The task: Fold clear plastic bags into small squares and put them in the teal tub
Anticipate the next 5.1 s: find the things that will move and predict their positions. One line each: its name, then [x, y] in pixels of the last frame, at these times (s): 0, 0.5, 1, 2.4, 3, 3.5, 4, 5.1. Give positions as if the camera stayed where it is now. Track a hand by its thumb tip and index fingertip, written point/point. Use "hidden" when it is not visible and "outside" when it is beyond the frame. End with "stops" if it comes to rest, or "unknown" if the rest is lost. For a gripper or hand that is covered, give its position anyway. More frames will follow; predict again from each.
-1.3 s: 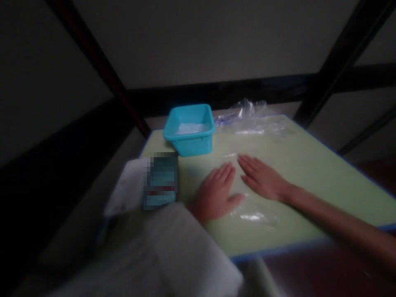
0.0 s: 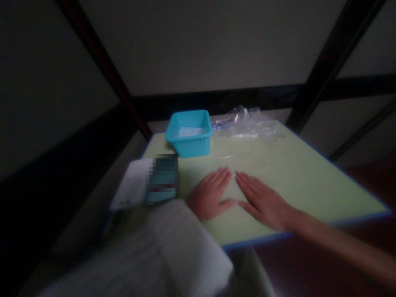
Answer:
clear plastic glove-shaped bag: [234, 187] [230, 187] [231, 186] [228, 182] stops
left hand: [235, 203]/[231, 176] [211, 174]/[214, 172] [217, 185]/[219, 189] [239, 242]/[244, 202] [240, 245]/[246, 202] [238, 245]/[246, 201] [239, 243]/[244, 203] [238, 255]/[250, 209]
right hand: [240, 205]/[235, 179] [263, 218]/[249, 204] [260, 205]/[256, 211] [233, 174]/[228, 173] [231, 167]/[231, 165] [231, 162]/[234, 162] [229, 170]/[231, 168] [229, 168]/[231, 167]

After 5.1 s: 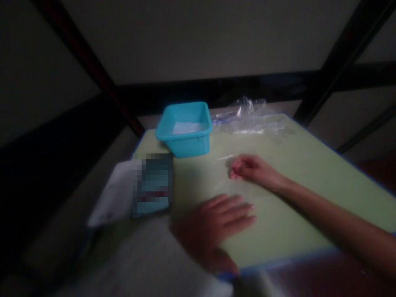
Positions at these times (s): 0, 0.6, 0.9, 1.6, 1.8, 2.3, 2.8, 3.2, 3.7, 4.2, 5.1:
left hand: [247, 286]/[258, 221] [230, 222]/[234, 188] [229, 231]/[234, 192] [224, 223]/[225, 185] [226, 233]/[226, 186] [226, 218]/[222, 179] [222, 201]/[220, 179] [221, 198]/[220, 180] [215, 194]/[212, 172] [217, 193]/[213, 171] [218, 195]/[214, 171]
right hand: [233, 171]/[235, 169] [240, 164]/[243, 164] [240, 173]/[243, 173] [235, 183]/[241, 175] [236, 183]/[241, 175] [238, 156]/[242, 160] [233, 141]/[235, 144] [245, 162]/[245, 162] [229, 188]/[220, 161] [225, 189]/[215, 161] [243, 151]/[224, 144]

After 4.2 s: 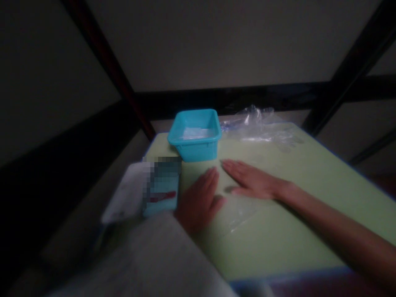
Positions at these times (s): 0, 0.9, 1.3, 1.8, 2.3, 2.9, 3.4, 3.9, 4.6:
clear plastic glove-shaped bag: [230, 198] [231, 198] [234, 198] [237, 201] [244, 213] [251, 222] [250, 218] [250, 213] [250, 214]
left hand: [223, 199]/[219, 176] [224, 201]/[220, 177] [223, 201]/[226, 180] [229, 212]/[234, 202] [242, 235]/[247, 224] outside/[276, 275] [256, 281]/[267, 264] [251, 272]/[262, 260] [252, 275]/[263, 264]
right hand: [232, 195]/[222, 167] [251, 159]/[232, 151] [260, 152]/[250, 158] [254, 159]/[257, 169] [247, 169]/[239, 165] [233, 199]/[217, 181] [243, 179]/[230, 168] [258, 178]/[251, 148] [246, 161]/[246, 161]

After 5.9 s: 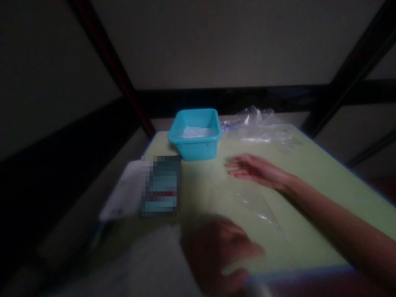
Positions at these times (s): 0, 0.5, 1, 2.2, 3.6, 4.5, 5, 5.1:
left hand: [253, 274]/[264, 255] [228, 215]/[232, 187] [233, 228]/[238, 195] [239, 249]/[242, 201] [236, 239]/[241, 199] [235, 236]/[240, 199] [237, 241]/[241, 200] [237, 240]/[240, 199]
right hand: [244, 157]/[235, 158] [248, 153]/[239, 159] [253, 172]/[246, 192] [259, 190]/[258, 189] [317, 284]/[293, 276] outside [297, 257]/[290, 253] [294, 253]/[285, 250]

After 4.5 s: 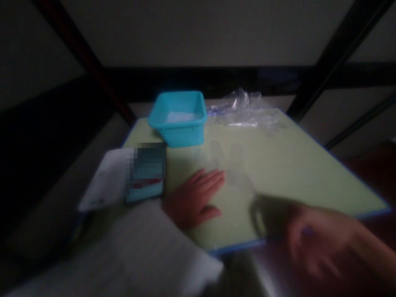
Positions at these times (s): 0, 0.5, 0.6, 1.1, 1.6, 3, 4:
clear plastic glove-shaped bag: [231, 196] [231, 195] [231, 195] [231, 195] [232, 196] [233, 197] [237, 205]
left hand: [222, 214]/[227, 181] [224, 218]/[227, 182] [224, 217]/[227, 182] [223, 217]/[227, 184] [202, 218]/[214, 189] [227, 252]/[238, 222] [233, 273]/[255, 252]
right hand: [295, 258]/[286, 258] [275, 226]/[269, 223] [273, 223]/[265, 221] [263, 217]/[246, 189] [279, 254]/[256, 215] [281, 242]/[261, 223] [269, 230]/[244, 213]

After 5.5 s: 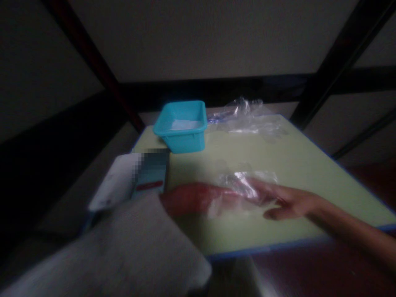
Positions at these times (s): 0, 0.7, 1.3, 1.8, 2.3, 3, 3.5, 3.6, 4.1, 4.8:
clear plastic glove-shaped bag: [242, 191] [234, 188] [233, 185] [229, 184] [228, 183] [227, 184] [225, 185] [225, 184] [225, 185] [227, 183]
left hand: [219, 191]/[236, 197] [212, 177]/[232, 178] [205, 173]/[208, 162] [209, 176]/[209, 172] [206, 180]/[208, 169] [207, 182]/[209, 167] [207, 182]/[208, 166] [207, 182]/[208, 166] [207, 182]/[208, 167] [207, 180]/[206, 164]
right hand: [267, 217]/[237, 182] [261, 195]/[236, 173] [256, 176]/[251, 149] [255, 175]/[251, 157] [255, 173]/[255, 157] [261, 186]/[245, 162] [264, 204]/[238, 164] [263, 205]/[237, 163] [262, 207]/[237, 163] [261, 191]/[250, 158]

